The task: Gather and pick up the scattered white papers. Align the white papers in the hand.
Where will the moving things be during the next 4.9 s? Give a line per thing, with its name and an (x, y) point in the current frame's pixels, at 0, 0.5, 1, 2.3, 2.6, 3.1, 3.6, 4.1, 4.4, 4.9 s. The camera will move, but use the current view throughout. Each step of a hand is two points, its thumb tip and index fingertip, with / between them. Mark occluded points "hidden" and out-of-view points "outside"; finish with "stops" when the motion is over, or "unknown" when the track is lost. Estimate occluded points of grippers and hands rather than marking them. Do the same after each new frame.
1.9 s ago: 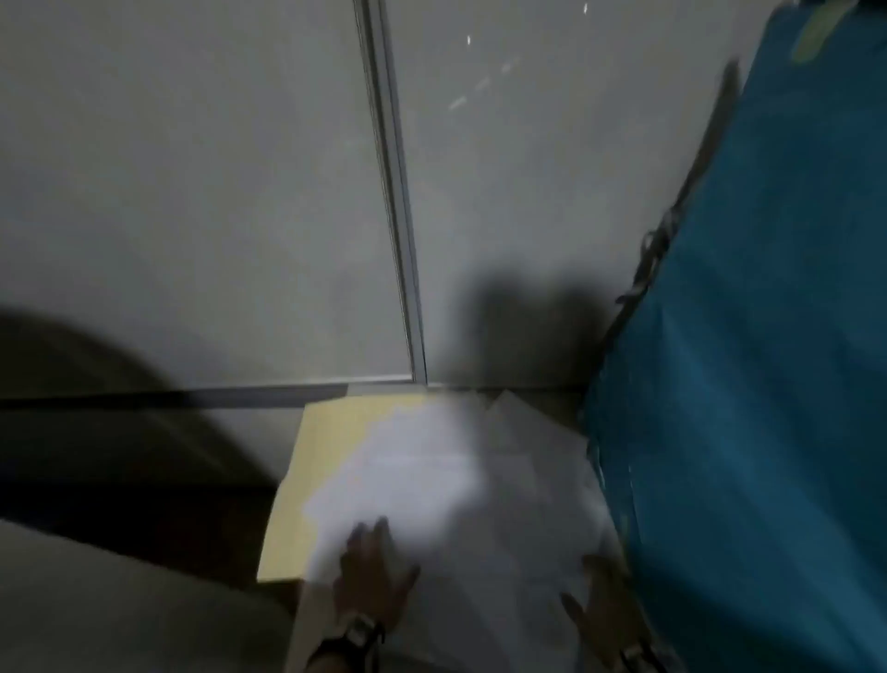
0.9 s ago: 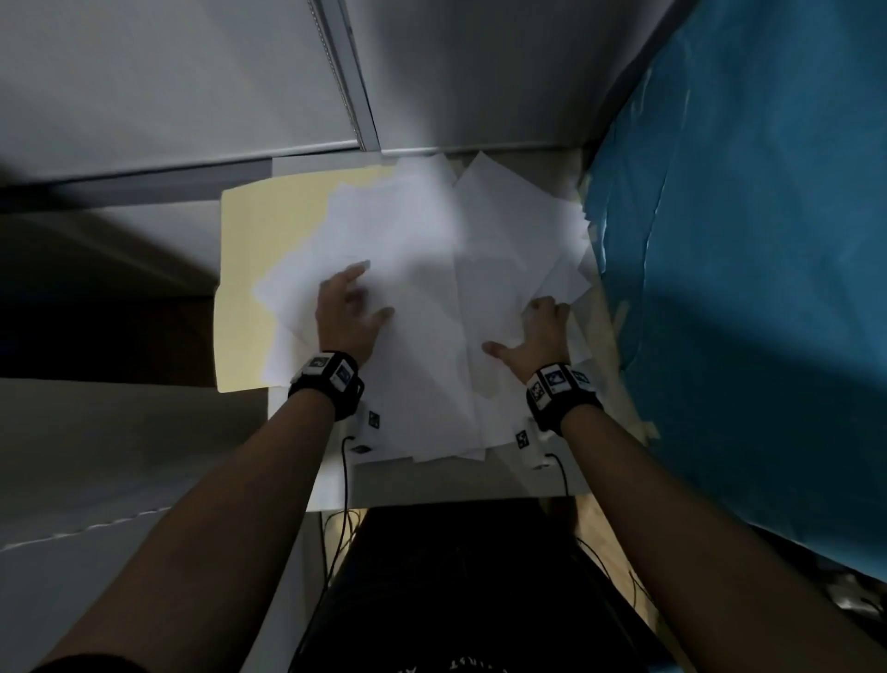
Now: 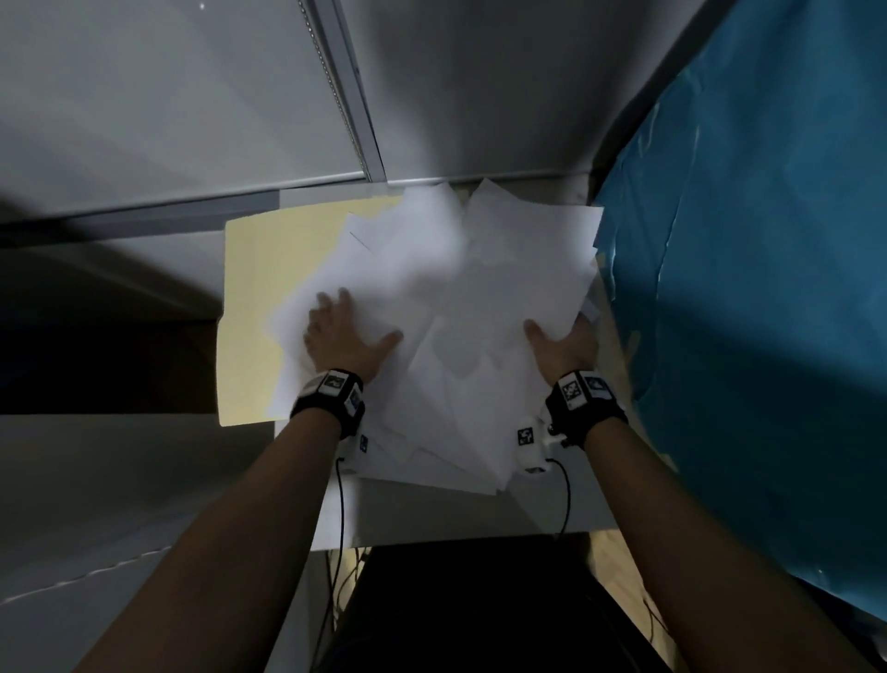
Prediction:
stack of white papers: (457, 333) (447, 329) (466, 328) (457, 244) (457, 246) (387, 274) (419, 359) (422, 366) (423, 367) (443, 335)
left hand: (396, 331)/(343, 292) (387, 338)/(317, 327) (435, 331)/(391, 299) (409, 273)/(385, 258) (420, 297)/(384, 279) (370, 315)/(345, 303) (399, 384)/(378, 374) (402, 385)/(378, 369) (401, 384)/(376, 364) (382, 374)/(375, 373)
right hand: (527, 319)/(557, 312) (522, 325)/(549, 306) (513, 329)/(521, 314) (504, 255)/(525, 234) (489, 288)/(520, 249) (513, 307)/(542, 281) (547, 342)/(588, 323) (531, 326)/(563, 319) (550, 307)/(559, 286) (570, 271)/(580, 257)

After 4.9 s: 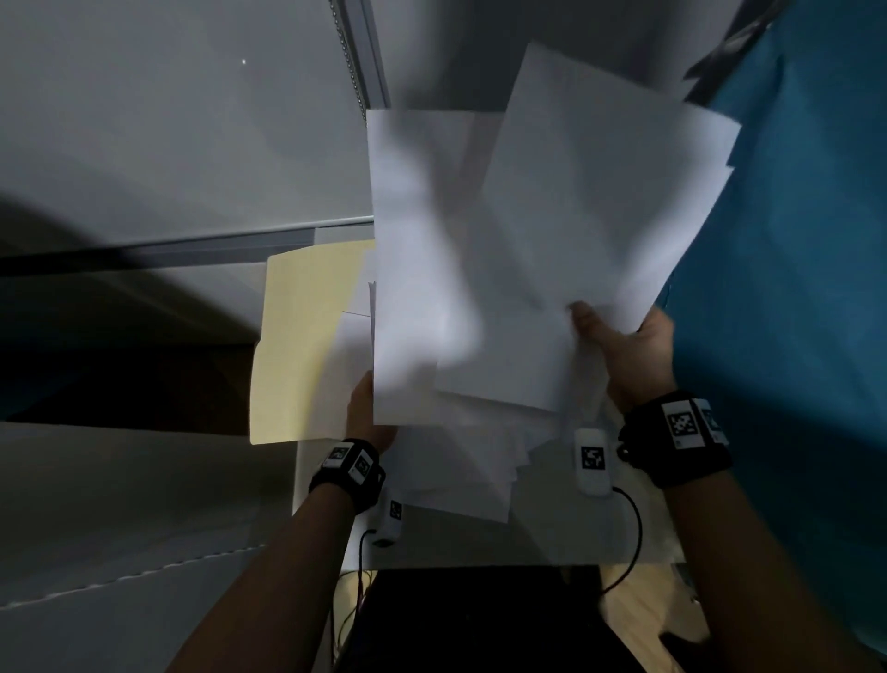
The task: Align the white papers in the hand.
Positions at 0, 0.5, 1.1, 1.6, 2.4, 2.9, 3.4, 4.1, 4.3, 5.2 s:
stack of white papers: (464, 361) (452, 378) (487, 301) (588, 319) (518, 379) (519, 359) (512, 359) (462, 304) (460, 337) (461, 359)
left hand: (401, 398)/(395, 397) (369, 357)/(396, 374) (463, 355)/(446, 327) (435, 408)/(390, 377) (445, 370)/(425, 375) (431, 352)/(414, 363) (413, 335)/(390, 365) (360, 276)/(325, 267) (379, 331)/(369, 323) (398, 387)/(364, 368)
right hand: (580, 307)/(589, 295) (505, 394)/(519, 365) (514, 335)/(533, 314) (575, 333)/(591, 333) (570, 393)/(596, 373) (575, 371)/(592, 361) (577, 369)/(593, 354) (579, 375)/(595, 359) (571, 384)/(592, 362) (551, 377)/(561, 356)

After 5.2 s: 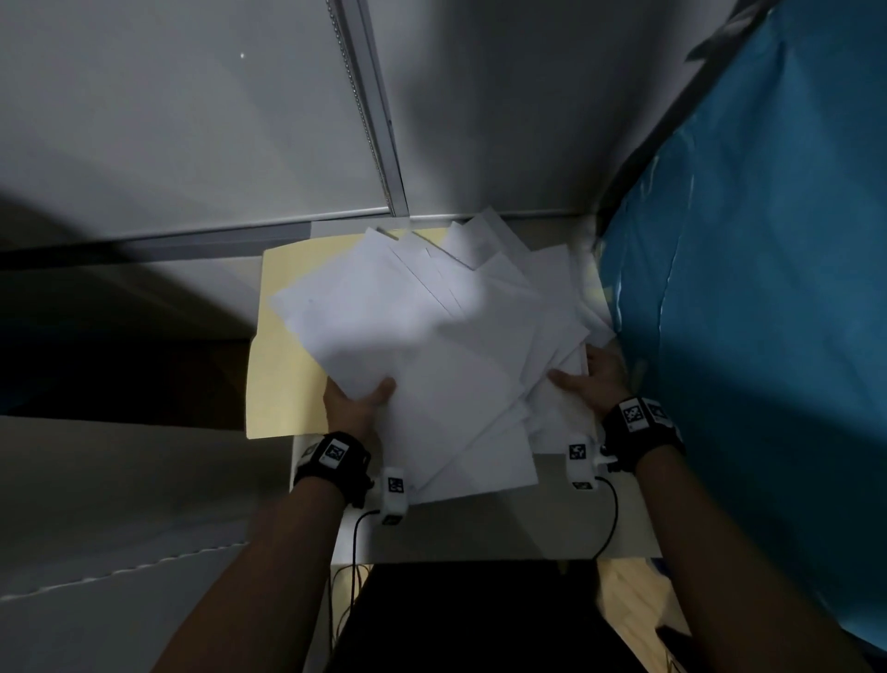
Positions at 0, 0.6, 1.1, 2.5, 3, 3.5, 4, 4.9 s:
stack of white papers: (457, 354) (453, 347) (458, 365) (469, 365) (460, 363) (466, 354) (487, 321) (468, 360)
left hand: (394, 382)/(360, 362) (399, 371)/(388, 364) (397, 375)/(379, 366) (411, 376)/(395, 360) (411, 381)/(380, 361) (402, 377)/(388, 376) (406, 372)/(392, 371) (389, 359)/(378, 352)
right hand: (548, 372)/(558, 350) (588, 310)/(578, 314) (548, 315)/(544, 341) (555, 295)/(582, 278) (560, 310)/(558, 316) (544, 324)/(552, 315) (626, 211)/(646, 192) (556, 303)/(555, 301)

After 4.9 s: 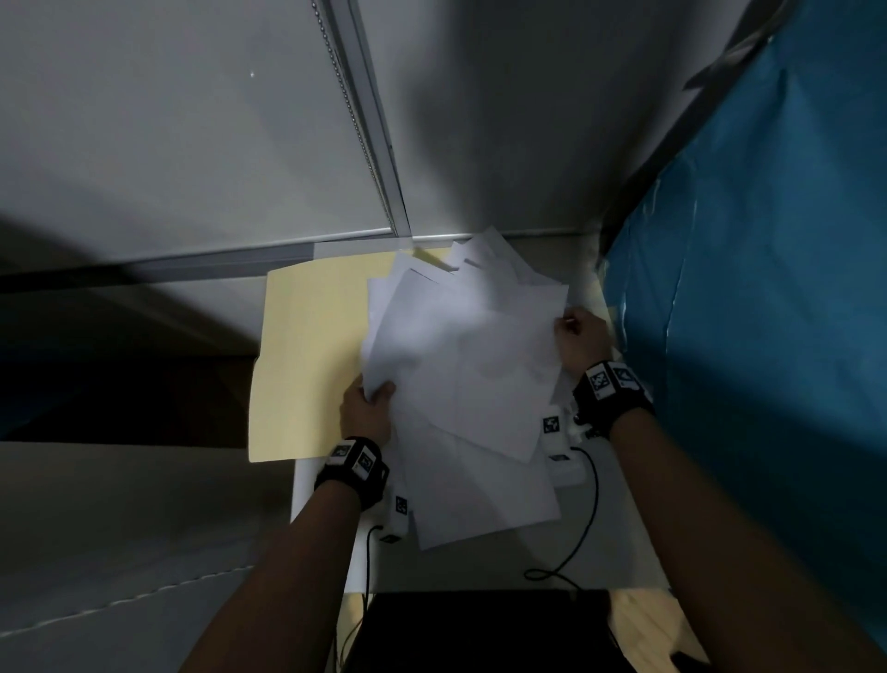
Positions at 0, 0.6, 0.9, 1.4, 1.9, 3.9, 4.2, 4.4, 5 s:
stack of white papers: (471, 382) (458, 378) (466, 385) (473, 381) (480, 345) (450, 351) (459, 387) (464, 387) (444, 379)
left hand: (391, 381)/(381, 373) (402, 377)/(389, 380) (412, 390)/(393, 383) (450, 392)/(392, 369) (460, 364)/(440, 352) (401, 347)/(392, 345) (395, 356)/(371, 355) (405, 377)/(372, 363) (430, 389)/(386, 357)
right hand: (560, 323)/(558, 322) (535, 339)/(537, 340) (523, 382)/(550, 366) (501, 380)/(519, 362) (517, 359)/(527, 333) (505, 387)/(515, 349) (527, 395)/(527, 379) (572, 359)/(566, 361) (497, 348)/(502, 355)

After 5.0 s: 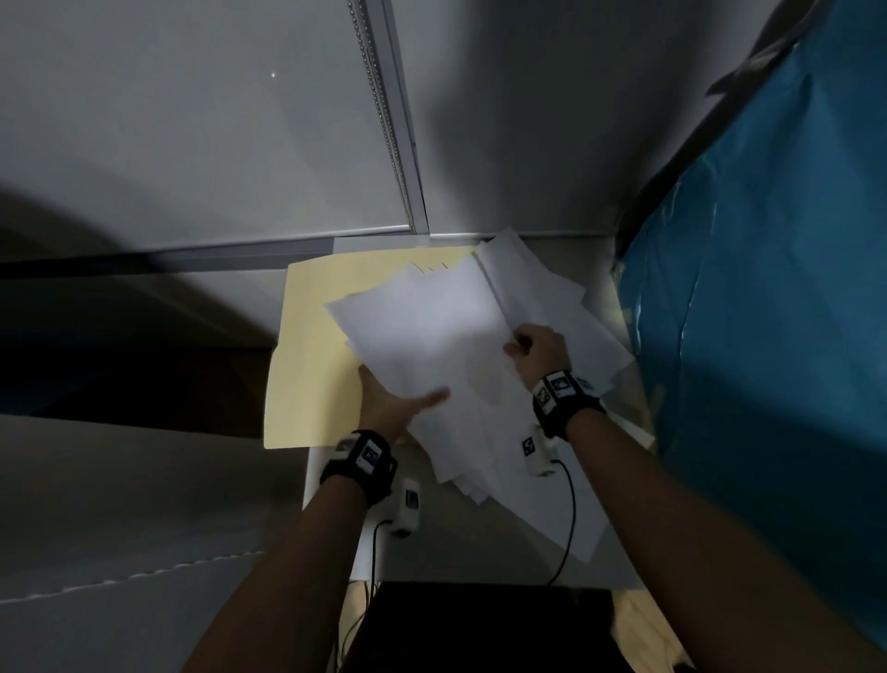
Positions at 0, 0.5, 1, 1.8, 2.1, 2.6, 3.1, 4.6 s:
stack of white papers: (457, 375) (463, 387) (481, 325) (504, 219) (494, 306) (484, 310) (441, 394) (475, 403)
left hand: (443, 383)/(401, 350) (439, 394)/(413, 382) (442, 365)/(423, 342) (445, 291)/(418, 273) (455, 323)/(433, 312) (447, 346)/(431, 332) (414, 411)/(394, 391) (394, 377)/(387, 380)
right hand: (511, 346)/(515, 353) (496, 373)/(532, 356) (502, 334)/(516, 303) (515, 286)/(558, 252) (508, 318)/(530, 298) (498, 341)/(512, 330) (547, 380)/(612, 321) (537, 362)/(547, 344)

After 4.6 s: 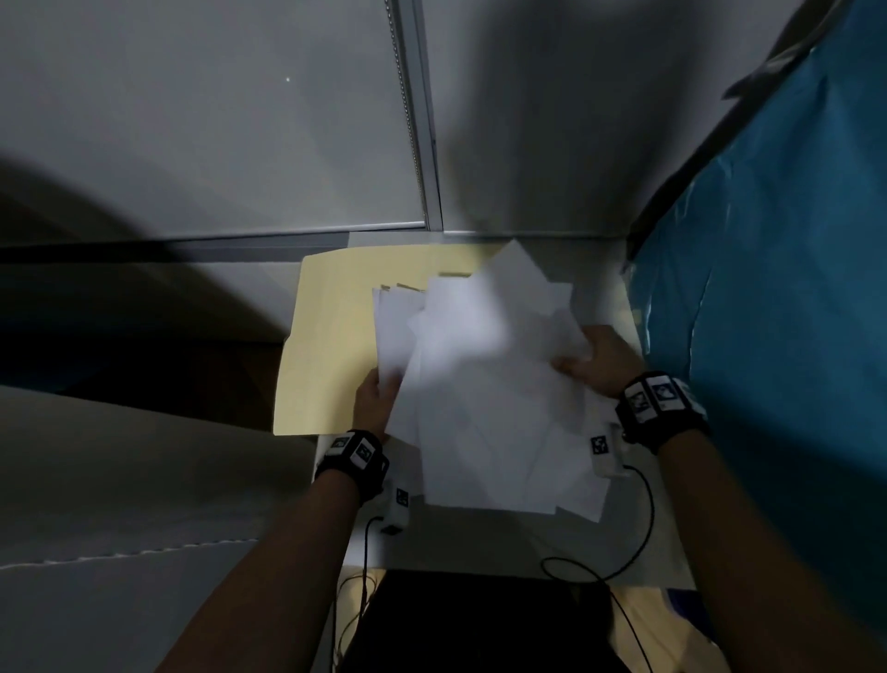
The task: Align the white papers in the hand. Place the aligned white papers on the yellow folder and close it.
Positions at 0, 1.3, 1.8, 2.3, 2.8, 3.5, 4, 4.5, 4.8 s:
stack of white papers: (485, 395) (454, 389) (452, 391) (451, 373) (452, 384) (500, 300) (500, 304) (517, 358) (479, 324)
left hand: (406, 367)/(398, 371) (402, 368)/(399, 386) (429, 405)/(402, 382) (419, 403)/(400, 382) (439, 398)/(419, 387) (477, 332)/(447, 301) (478, 346)/(455, 332) (486, 322)/(446, 315) (409, 318)/(393, 293)
right hand: (548, 356)/(559, 340) (503, 381)/(508, 374) (533, 414)/(543, 393) (543, 367)/(543, 369) (501, 362)/(506, 381) (520, 325)/(547, 292) (515, 344)/(536, 333) (561, 357)/(563, 342) (572, 327)/(575, 314)

